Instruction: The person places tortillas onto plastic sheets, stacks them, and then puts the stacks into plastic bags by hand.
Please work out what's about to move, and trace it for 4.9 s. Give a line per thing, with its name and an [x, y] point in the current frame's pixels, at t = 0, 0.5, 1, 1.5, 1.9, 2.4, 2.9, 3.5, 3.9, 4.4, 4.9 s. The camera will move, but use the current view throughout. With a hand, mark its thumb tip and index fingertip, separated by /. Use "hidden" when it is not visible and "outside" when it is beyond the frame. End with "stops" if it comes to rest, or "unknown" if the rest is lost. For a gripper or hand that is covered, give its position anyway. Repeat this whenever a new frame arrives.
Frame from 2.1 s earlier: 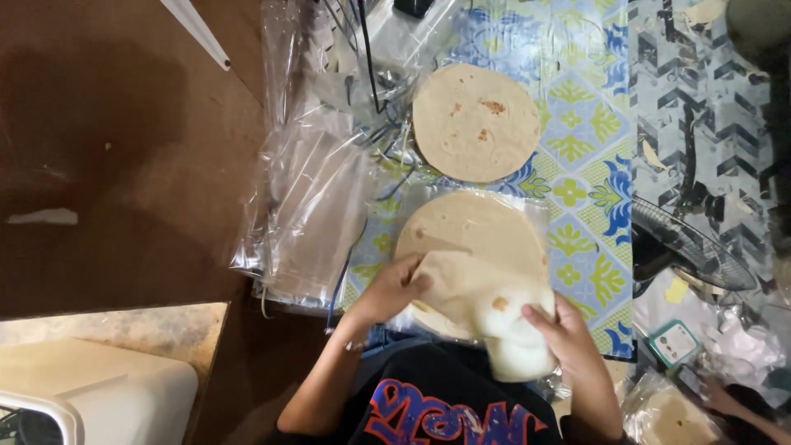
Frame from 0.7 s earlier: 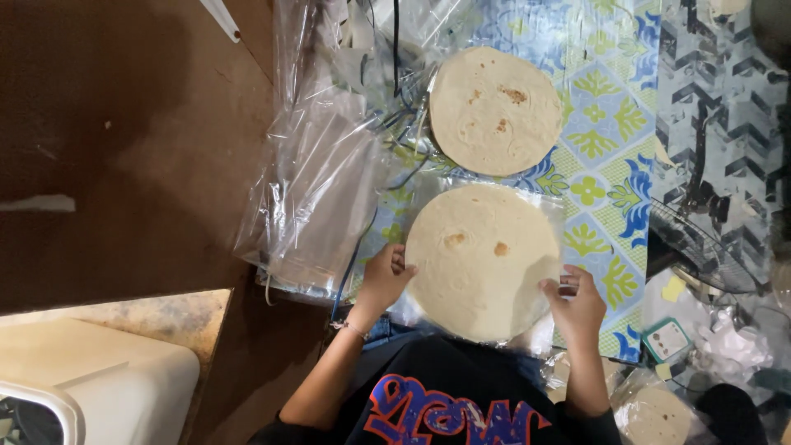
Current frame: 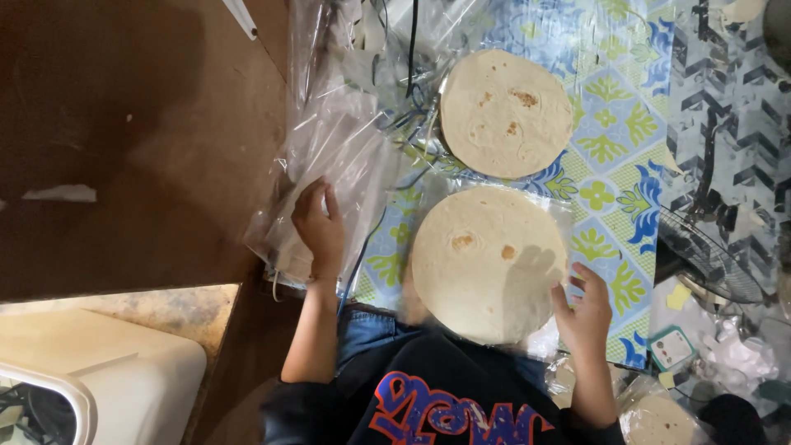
clear plastic sheet: [324, 198] [486, 256] [502, 266] [514, 304] [495, 264] [488, 261] [488, 260] [489, 263] [486, 267] [489, 260] [489, 260]
left hand: [333, 190]/[332, 187] [514, 300]/[524, 287] [484, 299]/[477, 260] [475, 262]/[474, 231] [445, 240]/[440, 240] [423, 235]/[405, 224] [419, 291]/[411, 279] [421, 290]/[411, 273] [480, 248]/[467, 216] [502, 181]/[502, 171] [535, 162]/[535, 158]
right hand: [553, 285]/[579, 266] [543, 268]/[545, 239] [574, 248]/[572, 247] [567, 366]/[548, 362] [584, 235]/[573, 241] [566, 240]/[569, 238] [564, 298]/[570, 287] [584, 293]/[597, 288] [512, 236]/[529, 213] [630, 247]/[625, 247] [617, 241]/[606, 245]

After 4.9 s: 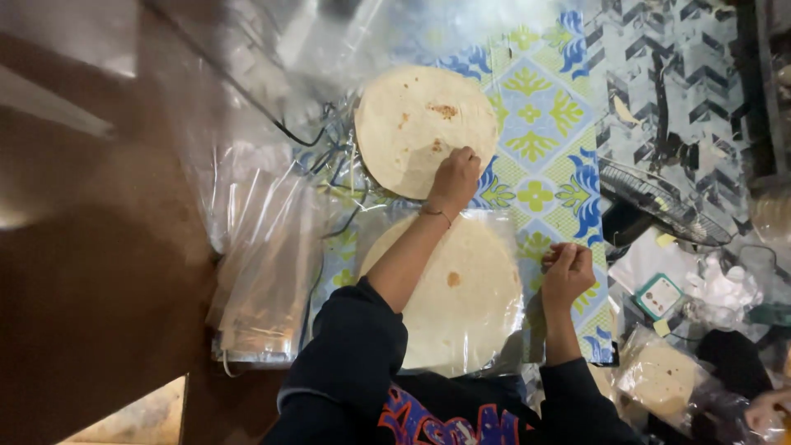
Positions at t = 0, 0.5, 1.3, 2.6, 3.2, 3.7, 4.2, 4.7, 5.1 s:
left hand: [476, 169]/[475, 166] [469, 169]/[463, 165] [472, 172]/[471, 166] [470, 177]/[467, 166] [466, 179]/[460, 173] [470, 179]/[465, 169] [478, 180]/[461, 178] [462, 176]/[468, 172] [468, 163]/[469, 159]
right hand: [571, 245]/[561, 250] [511, 198]/[511, 189] [486, 189]/[479, 172] [475, 185]/[480, 183] [471, 180]/[475, 180] [472, 181]/[476, 182] [473, 179]/[478, 178] [472, 177]/[480, 167] [469, 159]/[490, 154]

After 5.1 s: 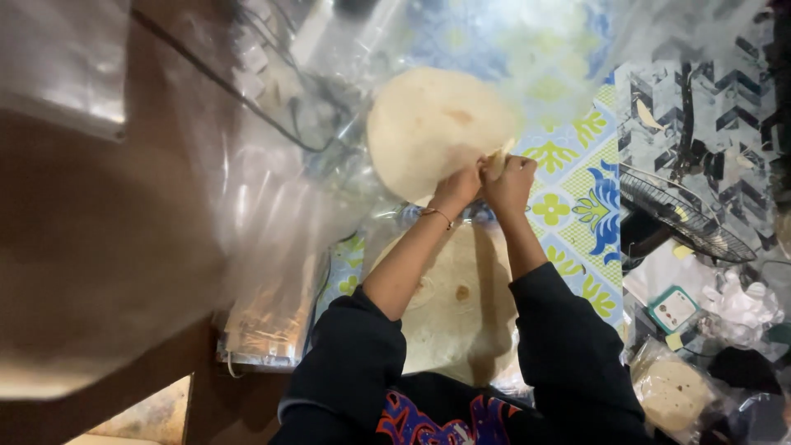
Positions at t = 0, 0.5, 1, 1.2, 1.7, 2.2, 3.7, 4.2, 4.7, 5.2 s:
tortilla with browned edge: [441, 136] [467, 136] [451, 154] [417, 133] [303, 118] [500, 402] [449, 411] [452, 443] [466, 353] [452, 336]
plain pale tortilla: hidden hidden hidden [521, 172] [507, 175] [492, 246] stops
small stack of tortillas: [441, 138] [477, 154] [513, 174] [514, 193] [501, 199] [476, 294] stops
left hand: [482, 166]/[484, 161] [457, 137]/[470, 127] [394, 96]/[405, 88] [361, 77]/[369, 66] [400, 86]/[405, 76] [455, 420]/[455, 425] [437, 394]/[428, 373] [458, 441]/[444, 376] [375, 335]/[387, 333] [384, 333]/[372, 309]
right hand: [484, 162]/[507, 157] [540, 165]/[547, 163] [582, 193]/[585, 184] [582, 196]/[585, 185] [578, 201]/[592, 183] [515, 359]/[531, 330] [485, 384]/[480, 376] [470, 385]/[466, 377] [578, 360]/[577, 356] [524, 323]/[543, 322]

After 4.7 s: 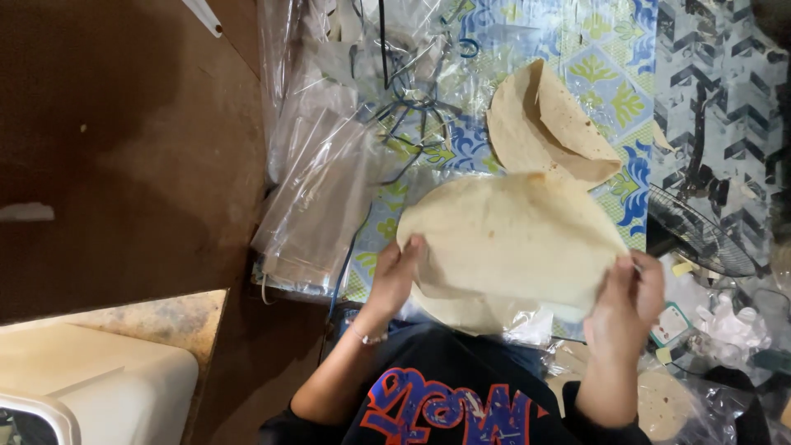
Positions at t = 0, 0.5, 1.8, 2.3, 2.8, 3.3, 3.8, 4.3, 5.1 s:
tortilla with browned edge: [513, 245] [491, 250] [480, 260] stops
clear plastic sheet: hidden hidden [320, 181] [472, 233] [463, 259] [471, 265] [473, 268] [441, 252] [440, 238]
left hand: [421, 241]/[430, 244] [428, 243]/[418, 223] [277, 179]/[279, 170] [431, 231]/[439, 232] [411, 244]/[414, 243] [417, 250]/[408, 231] [417, 241]/[416, 240] [290, 197]/[286, 197] [298, 187]/[287, 174]
right hand: [612, 257]/[611, 255] [552, 256]/[567, 262] [554, 266]/[571, 252] [553, 300]/[534, 242] [508, 299]/[530, 255] [522, 273]/[526, 283] [543, 264]/[549, 285] [573, 264]/[574, 281] [568, 254]/[564, 253]

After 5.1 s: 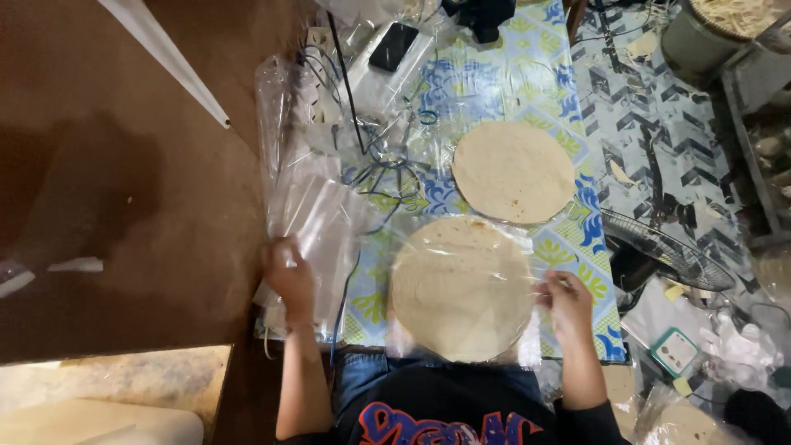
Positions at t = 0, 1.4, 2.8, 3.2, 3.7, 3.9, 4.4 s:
clear plastic sheet: [426, 272] [469, 297] [472, 288] [480, 296] stops
plain pale tortilla: [513, 172] [513, 172] [513, 172] [513, 172] [524, 179] [525, 179] [537, 166]
small stack of tortillas: [513, 174] [513, 174] [513, 174] [513, 174] [524, 181] [525, 181] [537, 168]
left hand: [296, 247]/[287, 236] [411, 291]/[396, 285] [464, 350]/[445, 300] [433, 357]/[414, 311] [442, 313]/[446, 294] stops
right hand: [551, 277]/[547, 277] [530, 279]/[534, 285] [474, 278]/[489, 249] [518, 264]/[532, 245] [564, 202]/[582, 198] [574, 188]/[586, 180] [554, 195]/[568, 174]

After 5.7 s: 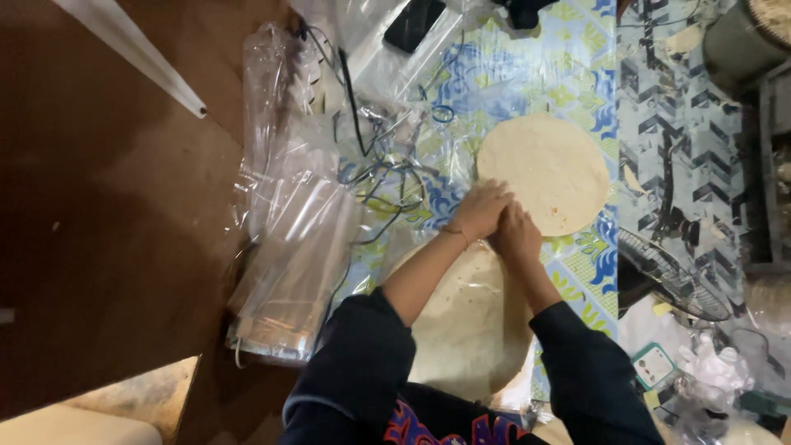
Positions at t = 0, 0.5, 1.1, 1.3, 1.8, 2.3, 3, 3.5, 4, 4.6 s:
plain pale tortilla: [544, 174] [562, 173] [547, 173] [546, 172] [544, 171] [545, 171] [567, 167] [607, 184] [711, 229] [496, 389]
small stack of tortillas: [544, 177] [562, 175] [547, 175] [546, 174] [544, 173] [544, 175] [522, 177] [561, 177] [539, 189] [539, 189]
left hand: [497, 209]/[513, 188] [478, 195]/[484, 178] [499, 201]/[499, 189] [486, 187]/[491, 172] [498, 203]/[511, 196] [492, 208]/[498, 195] [491, 209]/[495, 205] [485, 212]/[494, 203] [603, 281]/[630, 218] [480, 384]/[517, 335]
right hand: [496, 219]/[508, 201] [549, 198]/[549, 199] [509, 204]/[514, 195] [505, 209]/[507, 202] [513, 199]/[518, 199] [523, 196]/[528, 197] [614, 157]/[622, 161] unknown

